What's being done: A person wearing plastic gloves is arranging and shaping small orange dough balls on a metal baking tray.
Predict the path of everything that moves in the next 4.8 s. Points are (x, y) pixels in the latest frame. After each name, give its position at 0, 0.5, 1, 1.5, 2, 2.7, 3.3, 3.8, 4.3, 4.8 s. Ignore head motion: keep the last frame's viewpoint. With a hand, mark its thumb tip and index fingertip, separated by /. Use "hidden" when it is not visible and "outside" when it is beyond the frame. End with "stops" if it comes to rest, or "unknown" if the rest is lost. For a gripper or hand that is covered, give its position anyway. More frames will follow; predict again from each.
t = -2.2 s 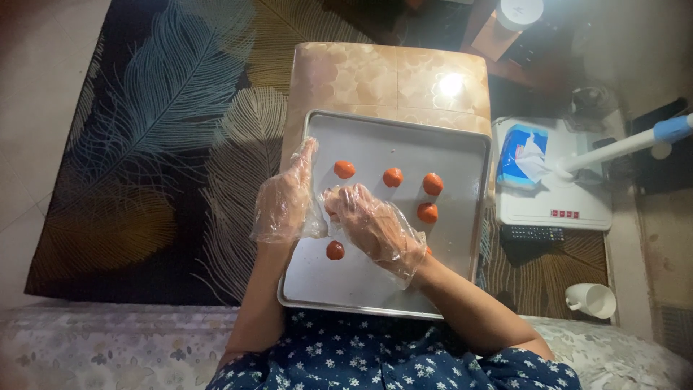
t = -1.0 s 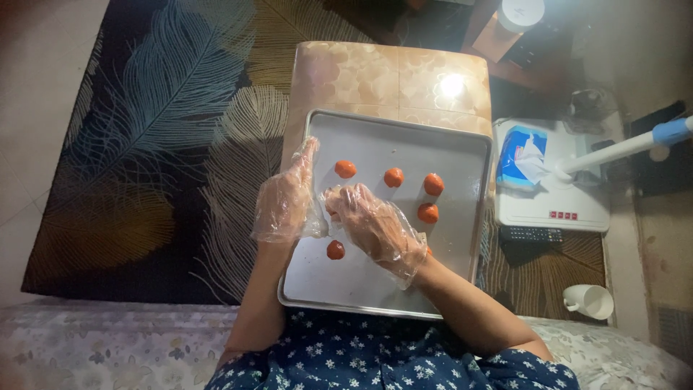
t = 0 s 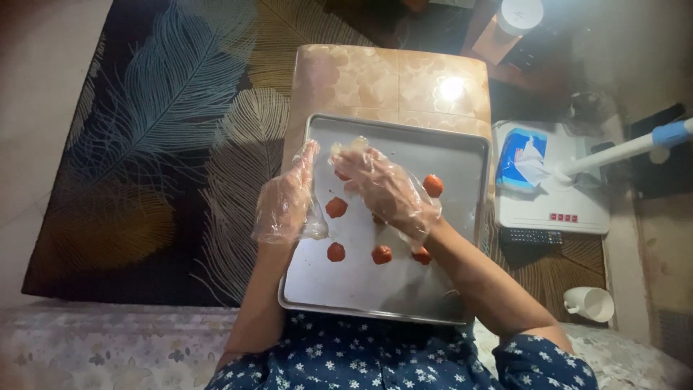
left hand: (308, 171)/(311, 149) (316, 167)/(315, 156) (310, 173)/(312, 148) (316, 170)/(319, 147) (320, 178)/(321, 144) (320, 179)/(319, 144) (320, 176)/(319, 147) (319, 168)/(321, 148) (321, 172)/(322, 144) (318, 174)/(320, 146)
right hand: (351, 171)/(340, 164) (346, 171)/(347, 175) (350, 165)/(345, 178) (340, 166)/(346, 168) (344, 168)/(348, 174) (347, 172)/(338, 173) (347, 164)/(346, 171) (350, 159)/(344, 170) (351, 165)/(337, 168) (346, 171)/(335, 174)

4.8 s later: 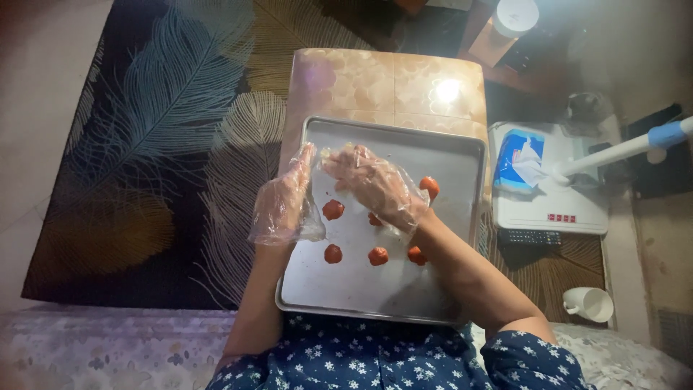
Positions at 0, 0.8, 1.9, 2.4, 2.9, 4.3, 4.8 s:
right hand: (341, 171)/(331, 174) (347, 171)/(340, 173) (350, 170)/(341, 178) (343, 180)/(341, 180) (341, 177)/(331, 174) (338, 172)/(348, 178) (334, 177)/(342, 172)

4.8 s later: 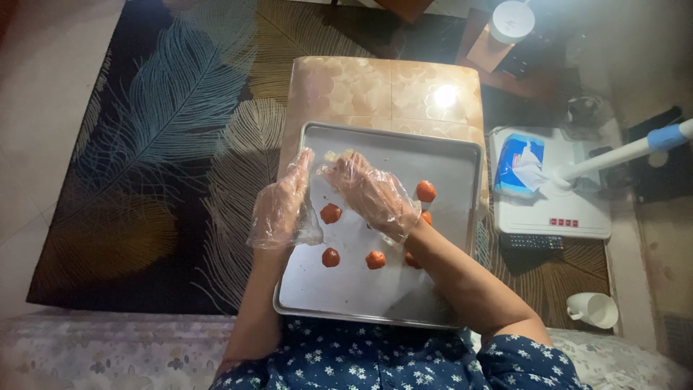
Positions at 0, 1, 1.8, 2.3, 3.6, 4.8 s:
right hand: (333, 183)/(340, 178) (339, 183)/(333, 176) (348, 177)/(339, 178) (355, 172)/(337, 177) (339, 178)/(345, 179) (337, 174)/(335, 177)

